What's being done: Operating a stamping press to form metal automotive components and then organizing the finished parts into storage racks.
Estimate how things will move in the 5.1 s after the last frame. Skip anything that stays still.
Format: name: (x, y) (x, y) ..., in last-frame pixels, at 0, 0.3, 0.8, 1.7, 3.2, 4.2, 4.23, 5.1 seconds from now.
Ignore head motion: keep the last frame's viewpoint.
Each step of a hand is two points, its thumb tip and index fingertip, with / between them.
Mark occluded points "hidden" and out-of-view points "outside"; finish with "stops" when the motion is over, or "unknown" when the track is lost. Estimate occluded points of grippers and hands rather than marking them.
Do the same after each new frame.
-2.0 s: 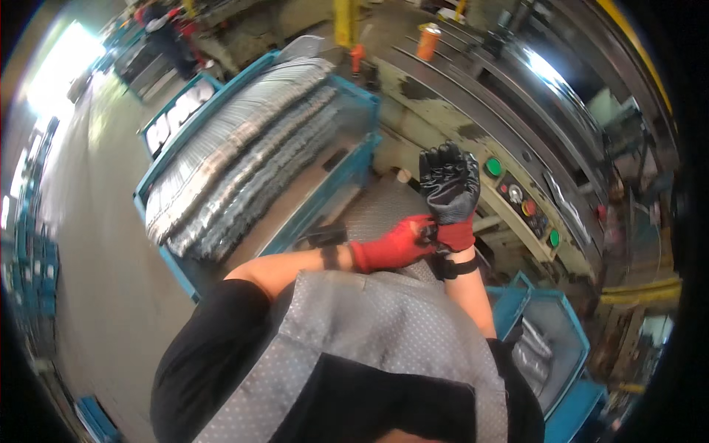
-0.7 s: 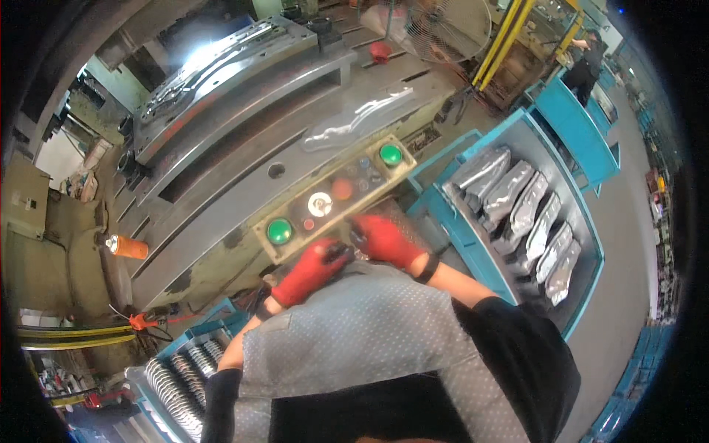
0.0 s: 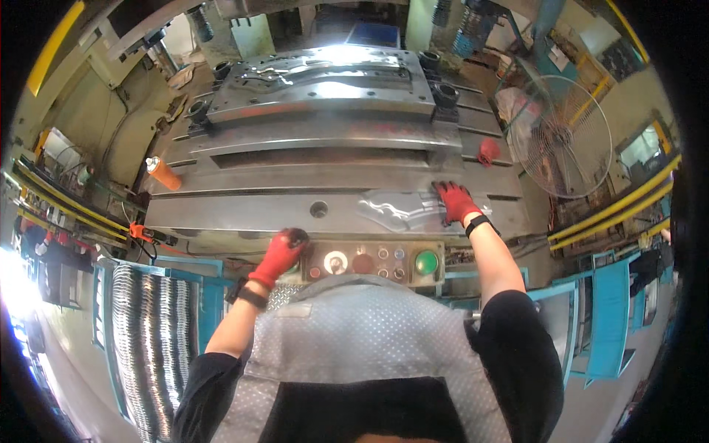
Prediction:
stamped silver metal bracket: (421, 209) (419, 211) (408, 209) (320, 63) (322, 72) hidden hidden (334, 65)
left hand: (306, 243)/(300, 233) (299, 231)/(273, 196) unknown
right hand: (449, 222)/(436, 183) (450, 227)/(435, 189) (437, 229)/(421, 191) (354, 75)/(334, 51) (424, 266)/(426, 265) (423, 268)/(426, 266) (422, 267)/(426, 265) (411, 295)/(418, 284)

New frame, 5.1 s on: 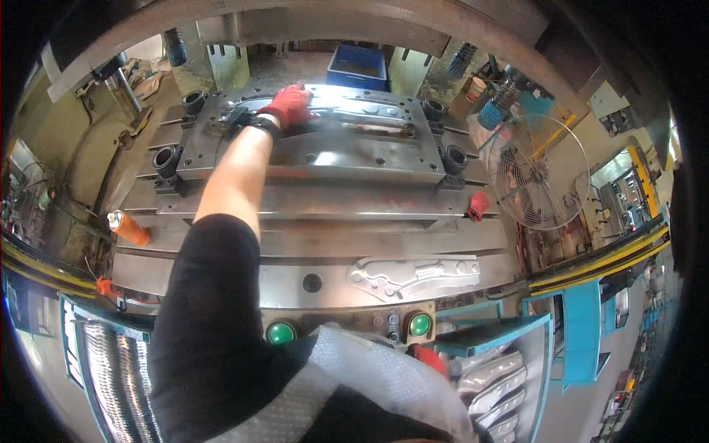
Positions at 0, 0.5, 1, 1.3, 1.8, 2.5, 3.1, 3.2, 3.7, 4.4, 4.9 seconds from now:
stamped silver metal bracket: (327, 107) (285, 224) (255, 267) stops
stamped silver metal bracket: (415, 276) (415, 276) (415, 276) (413, 273) (415, 270) (312, 106) stops
left hand: (316, 120)/(309, 93) (274, 247)/(271, 195) (257, 283)/(247, 249) (276, 300)/(261, 267) (288, 326)/(289, 294) (281, 339)/(260, 309) (271, 338)/(253, 311) (269, 338)/(253, 313) (279, 336)/(280, 332) (290, 324)/(288, 323) (294, 322)/(291, 320)
right hand: (407, 357)/(412, 344) (398, 348)/(404, 330) (429, 294)/(419, 253) (430, 290)/(417, 255) (430, 270)/(418, 249) (328, 109)/(304, 94) (296, 120)/(288, 100) (301, 124)/(293, 102) (358, 302)/(357, 290) unknown

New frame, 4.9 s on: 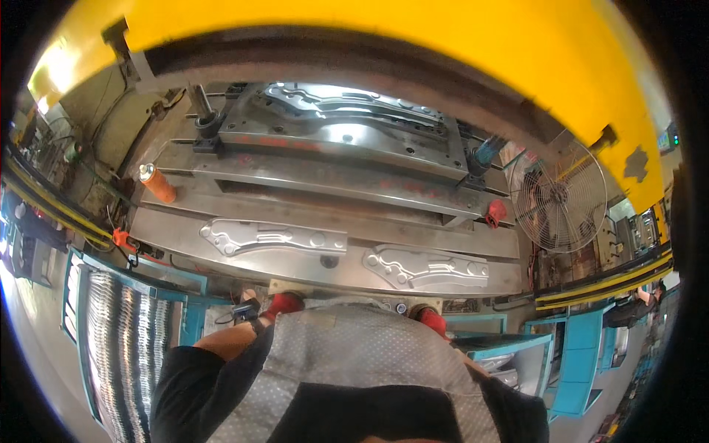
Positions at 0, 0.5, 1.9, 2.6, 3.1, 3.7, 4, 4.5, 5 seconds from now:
stamped silver metal bracket: (352, 100) hidden (289, 210) (279, 237) (279, 240) (263, 238) stops
stamped silver metal bracket: (425, 268) (425, 268) (425, 268) (425, 268) (425, 268) (426, 269) (428, 277) (396, 235) (340, 91)
left hand: (301, 301)/(298, 298) (299, 302)/(299, 299) (283, 230)/(287, 182) (274, 253)/(288, 217) (272, 252)/(284, 220) (370, 269)/(373, 277) (379, 272)/(375, 265) (294, 238)/(311, 237) (236, 297)/(250, 295)

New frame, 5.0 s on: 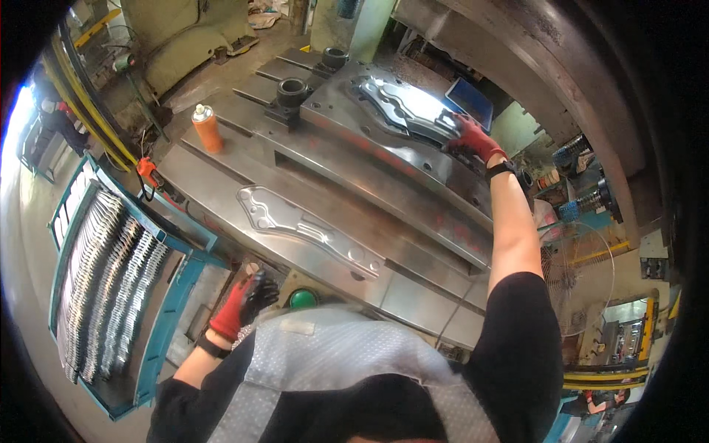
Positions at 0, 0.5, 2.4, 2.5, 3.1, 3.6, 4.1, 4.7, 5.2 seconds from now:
stamped silver metal bracket: (427, 114) (428, 122) hidden hidden (450, 136) (452, 132) (446, 132) (381, 211) (316, 230)
left hand: (253, 275)/(268, 278) (274, 286)/(277, 276) (299, 302)/(293, 298) (299, 302)/(293, 298) (372, 237)/(381, 226) (437, 135)/(444, 113) (435, 133)/(442, 110) (359, 214)/(397, 178) (307, 246)/(330, 211)
right hand: (450, 145)/(452, 113) (440, 137)/(434, 118) (407, 351)/(409, 351) (407, 351)/(408, 351) (412, 315)/(416, 313) (408, 317)/(408, 318) (408, 318)/(409, 319) (412, 317)/(412, 317) (415, 315)/(416, 316)

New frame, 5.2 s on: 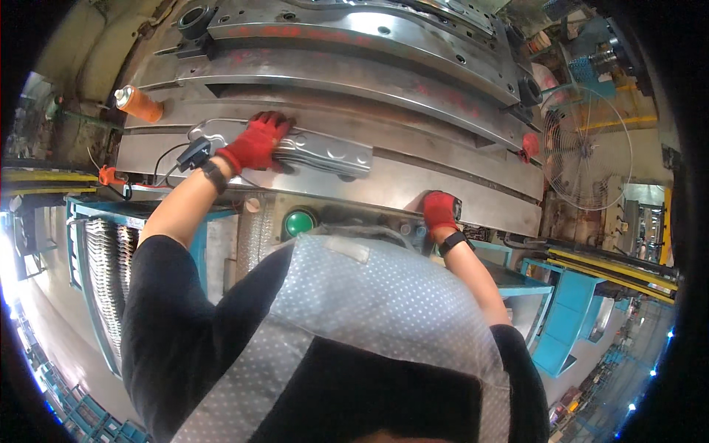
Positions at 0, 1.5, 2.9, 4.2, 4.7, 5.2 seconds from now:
stack of stamped silver metal brackets: hidden (281, 156) (277, 227) (169, 403) (126, 380) (138, 402)
left hand: (283, 164)/(293, 118) (151, 280)/(145, 276) (240, 285)/(219, 266) (180, 418)/(176, 410) (133, 387)/(135, 385) (148, 414)/(141, 403)
right hand: (429, 203)/(431, 204) (331, 161)/(307, 167) (317, 189)/(308, 177) (159, 392)/(161, 390) (120, 372)/(122, 371) (129, 397)/(133, 394)

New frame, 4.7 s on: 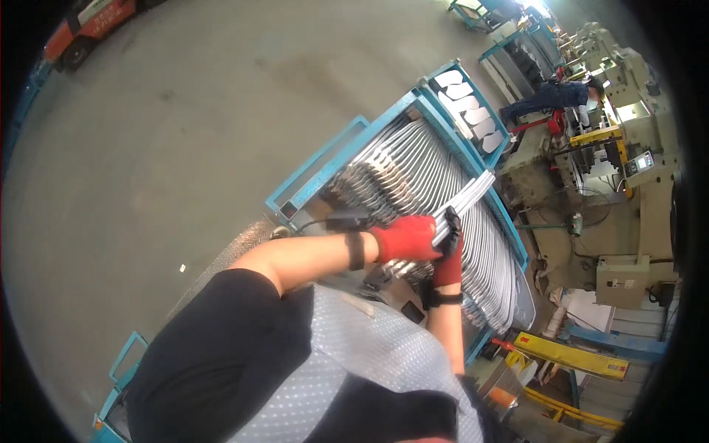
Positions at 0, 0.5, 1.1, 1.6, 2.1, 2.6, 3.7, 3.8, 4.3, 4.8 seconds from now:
stack of stamped silver metal brackets: (443, 219) (409, 180) (392, 126) (390, 132) (386, 141) (386, 142) (397, 129) (396, 123) (406, 136) (401, 137)
left hand: (440, 256)/(428, 232) (394, 205)/(401, 177) (388, 121)/(391, 130) (364, 149)/(373, 146) (359, 167)/(362, 149) (366, 165)/(369, 144) (368, 134)/(373, 133) (371, 134)/(376, 132) (398, 141)/(397, 139) (387, 146)/(382, 139)
right hand: (454, 221)/(446, 211) (427, 175)/(414, 168) (407, 121)/(412, 124) (367, 158)/(394, 138) (404, 117)/(424, 116) (401, 115)/(417, 119) (359, 155)/(388, 129) (357, 156)/(380, 130) (383, 165)/(409, 138) (381, 164)/(400, 144)

